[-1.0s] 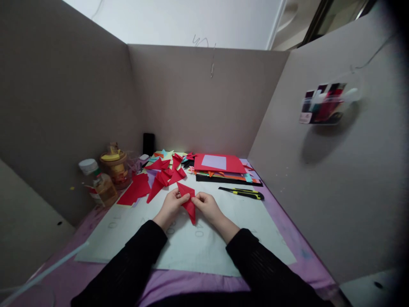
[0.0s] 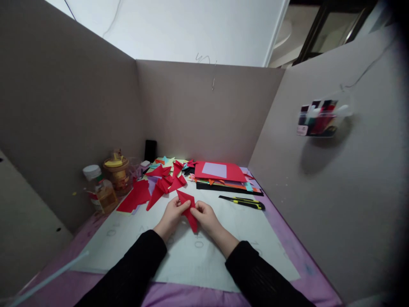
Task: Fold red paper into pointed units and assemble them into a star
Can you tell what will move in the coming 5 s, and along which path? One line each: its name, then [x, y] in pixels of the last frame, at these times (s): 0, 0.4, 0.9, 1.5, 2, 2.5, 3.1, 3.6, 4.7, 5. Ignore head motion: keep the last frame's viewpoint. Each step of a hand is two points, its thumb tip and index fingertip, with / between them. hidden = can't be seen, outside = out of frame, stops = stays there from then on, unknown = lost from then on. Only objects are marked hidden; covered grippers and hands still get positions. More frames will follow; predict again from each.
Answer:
folded red paper unit: [189, 210] [183, 204] [184, 205] [175, 198] [185, 213] [196, 212] [191, 205] [198, 202] [193, 194] [194, 194]
left hand: [193, 202]/[190, 201] [186, 196]/[183, 194] [188, 198]/[185, 196] [176, 190]/[174, 190] [188, 198]/[180, 195] [194, 204]/[188, 199] [185, 197]/[181, 193] [187, 202]/[185, 195] [180, 194]/[180, 191] [181, 194]/[182, 192]
right hand: [190, 209]/[197, 214] [191, 209]/[192, 215] [190, 212]/[193, 215] [193, 209]/[195, 214] [190, 210]/[193, 213] [201, 198]/[202, 203] [192, 213]/[195, 194] [203, 201]/[205, 189] [204, 198]/[203, 195] [204, 198]/[203, 195]

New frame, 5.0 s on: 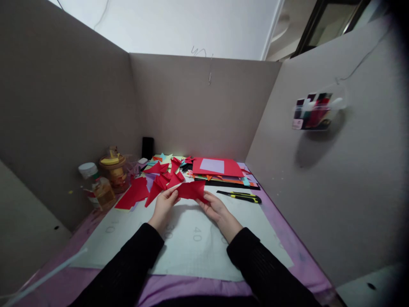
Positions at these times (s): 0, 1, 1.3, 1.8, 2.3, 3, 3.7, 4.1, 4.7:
folded red paper unit: [192, 190] [195, 201] [194, 203] [194, 207] [192, 205] [193, 206] [193, 198] [195, 188] [194, 189]
left hand: [179, 191]/[179, 188] [188, 198]/[190, 196] [183, 195]/[182, 185] [187, 201]/[193, 198] [189, 202]/[194, 198] [192, 204]/[197, 201] [190, 200]/[193, 189] [190, 201]/[196, 196] [192, 202]/[195, 201]
right hand: [202, 194]/[201, 190] [199, 196]/[197, 197] [200, 198]/[197, 201] [197, 200]/[195, 203] [196, 201]/[195, 204] [197, 200]/[194, 203] [194, 206]/[188, 200] [196, 200]/[191, 199] [199, 199]/[196, 200]

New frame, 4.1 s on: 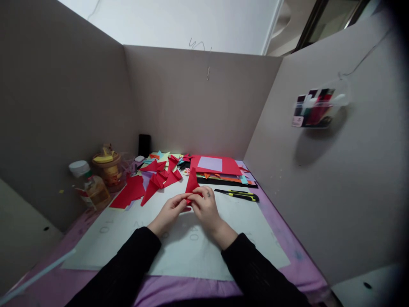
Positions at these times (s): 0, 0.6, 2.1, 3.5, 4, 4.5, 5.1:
folded red paper unit: [192, 187] [190, 188] [191, 188] [196, 195] [193, 198] [190, 202] [187, 204]
right hand: [193, 200]/[187, 199] [196, 198]/[193, 200] [193, 200]/[194, 195] [193, 196]/[195, 199] [196, 196]/[203, 188] [195, 196]/[198, 190] [191, 200]/[189, 203]

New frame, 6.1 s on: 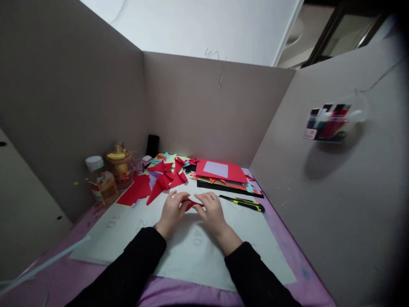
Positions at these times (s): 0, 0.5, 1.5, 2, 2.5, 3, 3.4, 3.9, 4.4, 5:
folded red paper unit: [190, 204] [191, 203] [191, 208] [176, 194] [196, 209] [191, 218] [194, 224] [198, 226] [190, 214] [195, 216]
left hand: [187, 201]/[189, 197] [194, 202]/[177, 182] [194, 200]/[186, 188] [174, 186]/[169, 184] [193, 203]/[189, 193] [190, 198]/[187, 194] [186, 197]/[185, 191] [193, 205]/[192, 197] [183, 198]/[182, 191] [185, 196]/[183, 189]
right hand: [197, 204]/[195, 199] [198, 201]/[198, 205] [195, 203]/[198, 208] [189, 212]/[192, 218] [199, 199]/[203, 206] [193, 205]/[197, 210] [194, 208]/[200, 214] [194, 208]/[197, 212] [200, 206]/[202, 209] [196, 203]/[201, 210]

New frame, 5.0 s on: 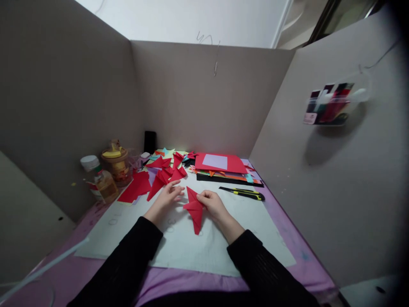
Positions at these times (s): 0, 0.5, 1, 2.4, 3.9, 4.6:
folded red paper unit: [195, 208] [198, 200] [194, 201] [202, 195] [199, 198] [201, 192]
folded red paper unit: [157, 183] [157, 183] [162, 181] [186, 205] [185, 207] [188, 203]
left hand: [183, 190]/[182, 183] [175, 186]/[173, 184] [165, 171]/[158, 171] [192, 194]/[189, 193] [190, 192]/[186, 186] [191, 190]/[187, 189]
right hand: [195, 196]/[200, 202] [202, 190]/[206, 196] [198, 193]/[202, 198] [208, 186]/[210, 192] [205, 187]/[208, 194] [209, 185]/[209, 189]

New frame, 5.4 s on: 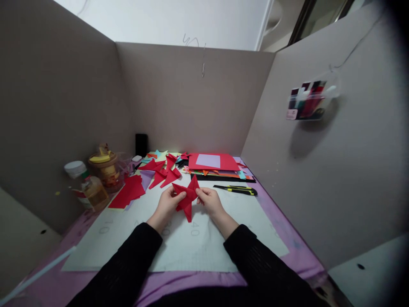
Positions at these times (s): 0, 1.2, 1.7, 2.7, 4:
right hand: [197, 189]/[196, 198] [191, 196]/[194, 201] [194, 196]/[199, 200] stops

